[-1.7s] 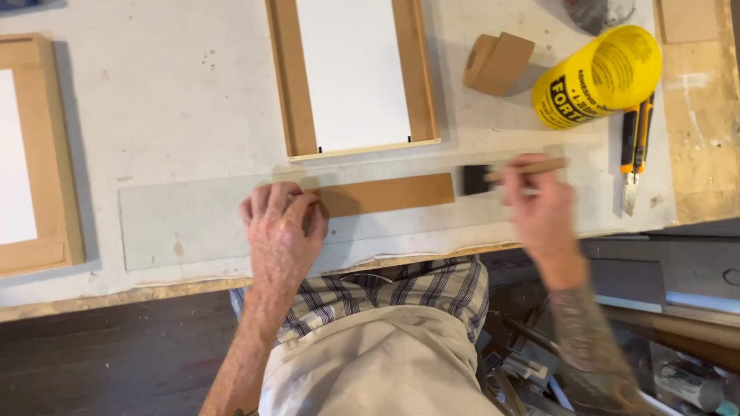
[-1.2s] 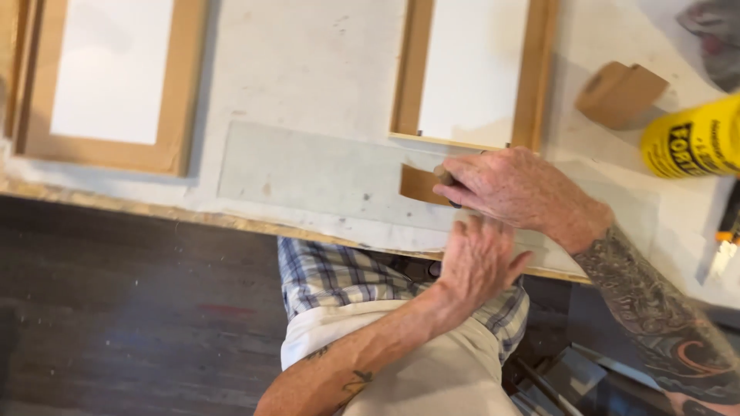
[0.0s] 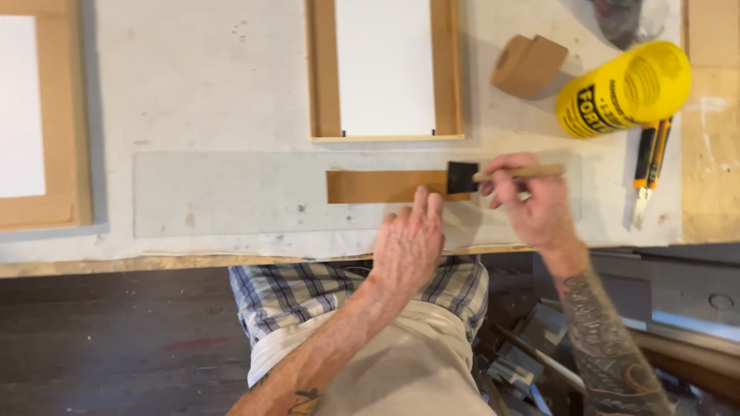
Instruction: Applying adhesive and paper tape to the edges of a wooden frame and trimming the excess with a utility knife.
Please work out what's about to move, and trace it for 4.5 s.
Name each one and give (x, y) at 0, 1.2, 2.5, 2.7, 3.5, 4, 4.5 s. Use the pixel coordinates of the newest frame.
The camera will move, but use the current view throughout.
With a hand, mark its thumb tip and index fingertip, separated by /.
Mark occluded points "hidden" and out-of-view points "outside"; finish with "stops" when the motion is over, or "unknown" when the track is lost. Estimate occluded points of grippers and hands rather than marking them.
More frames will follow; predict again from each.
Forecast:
foam brush with wooden handle: (504, 174) (660, 64) stops
brown paper tape strip: (395, 186) (432, 192) (389, 121) stops
left hand: (430, 224)/(428, 211) (416, 206)/(401, 173) (326, 133)/(314, 89) (322, 136)/(312, 92) (326, 129)/(320, 96) stops
right hand: (495, 176)/(487, 171) (457, 198)/(467, 182) (450, 136)/(455, 132) (444, 137)/(451, 132) (444, 132)/(466, 134) stops

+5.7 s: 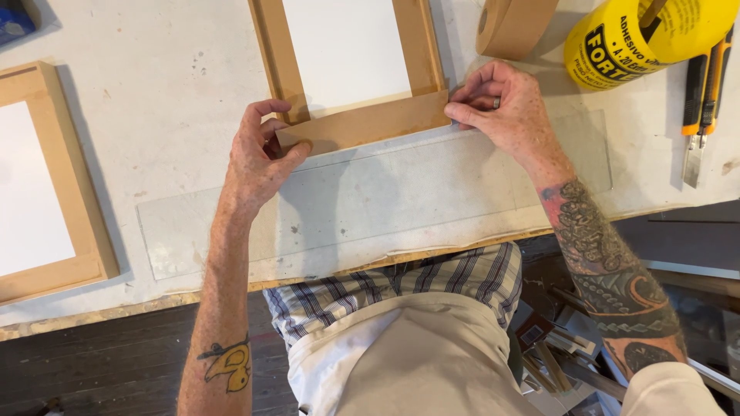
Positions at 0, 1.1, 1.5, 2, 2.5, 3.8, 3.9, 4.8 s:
brown paper tape strip: (363, 122) (362, 125) (362, 126) (364, 127) (365, 126) (367, 137) stops
left hand: (303, 146)/(290, 114) (300, 148)/(289, 114) (301, 149)/(290, 114) (301, 148)/(290, 115) (290, 143)/(285, 109) (296, 162)/(280, 109) (296, 160)/(279, 108) (295, 150)/(284, 113)
right hand: (446, 109)/(465, 98) (450, 112)/(465, 97) (445, 119)/(463, 100) (458, 109)/(466, 97) (448, 121)/(464, 95) (448, 119)/(449, 96) (449, 117)/(449, 102) (447, 117)/(448, 112)

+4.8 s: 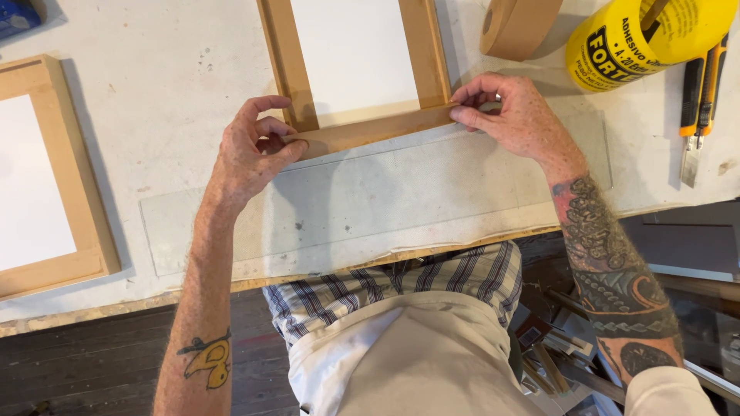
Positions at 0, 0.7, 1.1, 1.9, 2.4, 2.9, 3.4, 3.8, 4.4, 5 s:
left hand: (301, 145)/(290, 108) (302, 144)/(291, 107) (303, 143)/(292, 108) (303, 142)/(290, 107) (299, 146)/(288, 107) (303, 146)/(289, 106) (300, 148)/(290, 108) (294, 150)/(287, 117) (292, 149)/(278, 110) (323, 181)/(323, 157)
right hand: (453, 114)/(453, 109) (453, 118)/(455, 108) (451, 121)/(454, 108) (456, 122)/(462, 96) (458, 125)/(465, 96) (458, 124)/(467, 96) (457, 123)/(466, 96) (457, 124)/(466, 95) (456, 123)/(468, 94) (437, 160)/(438, 149)

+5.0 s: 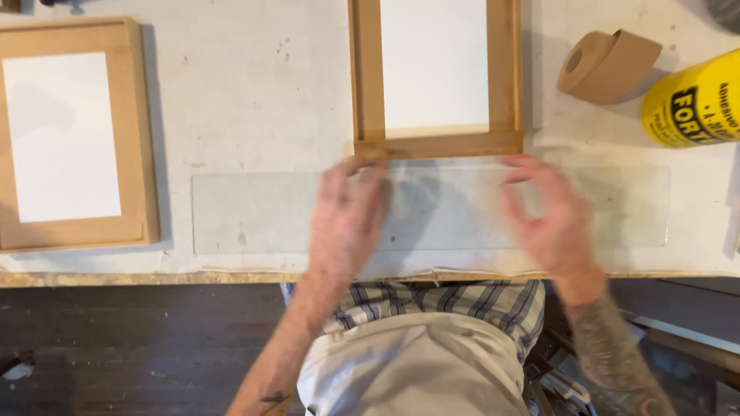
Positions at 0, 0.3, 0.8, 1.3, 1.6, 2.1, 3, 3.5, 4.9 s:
roll of brown paper tape: (606, 67) (606, 67) (606, 67) (606, 67) (606, 67) (606, 67) (606, 67) (598, 64) (614, 16)
left hand: (380, 189)/(389, 167) (416, 201)/(406, 157) (384, 199)/(388, 159) outside/(595, 310) (369, 378)/(398, 193) outside/(444, 272) (359, 131)/(336, 105) (338, 137)/(326, 122) (338, 69)/(319, 43)
right hand: (501, 189)/(506, 178) (446, 198)/(438, 170) (475, 193)/(472, 162) (695, 285)/(650, 171) (590, 241)/(569, 152) (534, 176)/(529, 126) (527, 118)/(552, 104) (584, 100)/outside (530, 56)/(528, 38)

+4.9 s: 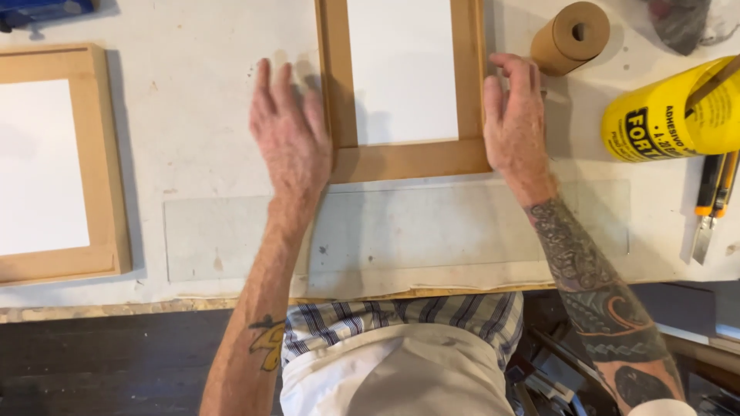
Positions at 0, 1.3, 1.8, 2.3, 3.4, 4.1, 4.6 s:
yellow and black utility knife: (715, 194) (715, 194) (715, 194) (715, 194) hidden (325, 235) (320, 233)
left hand: (308, 92)/(288, 66) (334, 219)/(328, 172) (345, 87)/(298, 51) (310, 83)/(280, 51) (319, 188)/(311, 165) (327, 182)/(318, 162) (327, 179)/(318, 165)
right hand: (495, 78)/(493, 60) (430, 228)/(436, 175) (504, 76)/(506, 51) (518, 81)/(519, 60) unknown

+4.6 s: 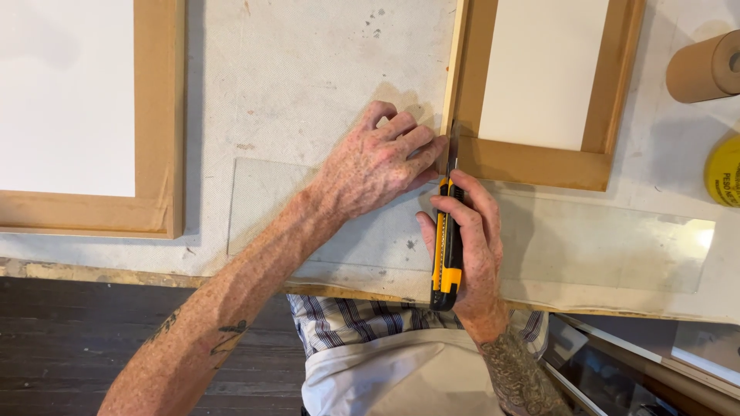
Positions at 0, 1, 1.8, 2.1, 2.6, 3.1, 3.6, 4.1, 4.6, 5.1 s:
yellow and black utility knife: (447, 229) (452, 243) (627, 322) (697, 290) (721, 274) (724, 261) (711, 256) (688, 257) (685, 283) (677, 261)
left hand: (440, 164)/(434, 147) (437, 162)/(432, 145) (470, 127)/(489, 119) (616, 132)/(613, 138) (600, 158)/(622, 143) (595, 165)/(625, 128) (599, 155)/(634, 125) (609, 131)/(627, 120) (607, 135)/(623, 123) (618, 145)/(640, 116)
right hand: (426, 212)/(438, 194) (426, 234)/(434, 215) (541, 298)/(577, 278) (618, 272)/(631, 255) (642, 267)/(636, 241) (651, 258)/(635, 233) (623, 241)/(641, 224) (608, 240)/(633, 222) (604, 274)/(627, 253) (599, 243)/(628, 224)

